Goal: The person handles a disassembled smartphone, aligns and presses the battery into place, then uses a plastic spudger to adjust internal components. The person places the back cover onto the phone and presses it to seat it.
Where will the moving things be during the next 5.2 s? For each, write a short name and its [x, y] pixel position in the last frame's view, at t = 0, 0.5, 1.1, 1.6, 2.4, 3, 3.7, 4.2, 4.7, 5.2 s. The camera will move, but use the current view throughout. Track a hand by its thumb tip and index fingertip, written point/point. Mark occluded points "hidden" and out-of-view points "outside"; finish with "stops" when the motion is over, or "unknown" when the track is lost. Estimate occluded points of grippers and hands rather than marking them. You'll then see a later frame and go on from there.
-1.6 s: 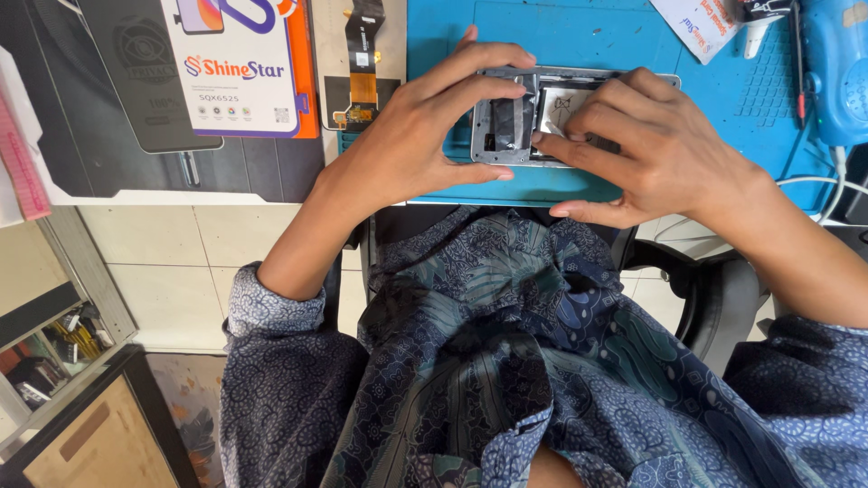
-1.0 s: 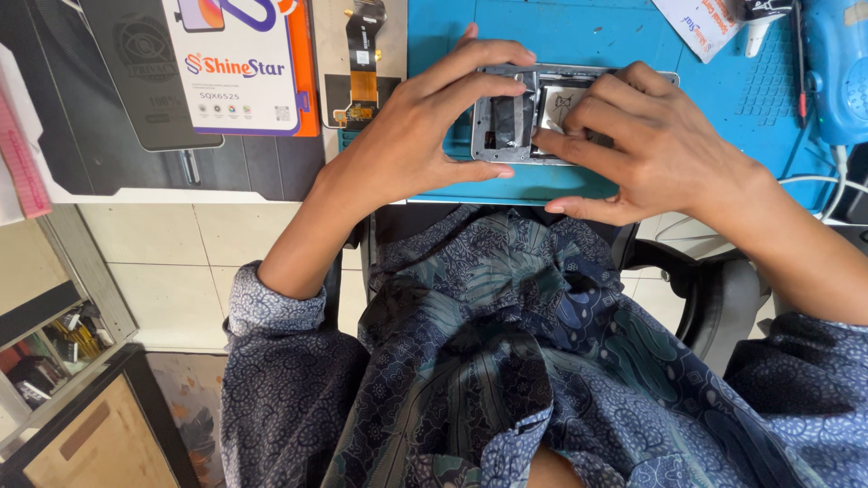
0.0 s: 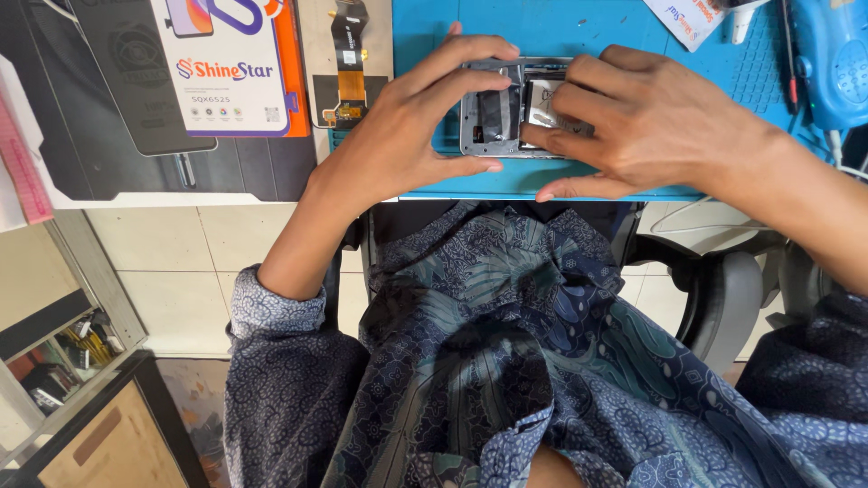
right hand: [551, 193]/[537, 125] [562, 205]/[533, 133] [562, 204]/[532, 137] [560, 206]/[533, 140] [550, 206]/[535, 136] [531, 207]/[530, 135] [534, 205]/[528, 136] [536, 207]/[527, 137] [535, 212]/[530, 138] [529, 217]/[535, 143]

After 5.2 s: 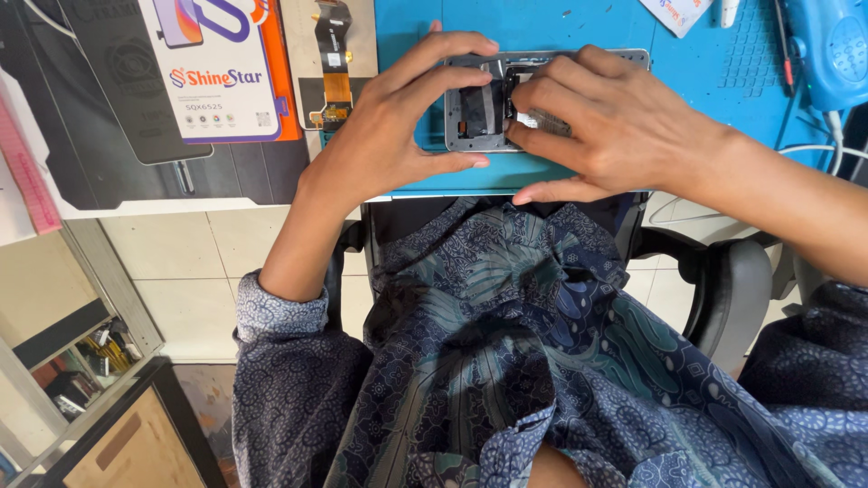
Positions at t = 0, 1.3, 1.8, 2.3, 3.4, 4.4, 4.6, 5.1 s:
disassembled grey smartphone: [548, 102] [546, 95] [548, 98] [549, 103] [542, 115] [535, 110] stops
left hand: [483, 166]/[486, 85] [484, 164]/[486, 78] [480, 166]/[486, 82] [486, 174]/[487, 89] [474, 181]/[480, 98] [470, 171]/[472, 97] stops
right hand: [525, 206]/[527, 131] [494, 178]/[516, 117] [487, 181]/[518, 131] [505, 176]/[516, 134] [537, 171]/[514, 146] [552, 147]/[513, 135] [545, 145]/[510, 136] [546, 136]/[509, 133]

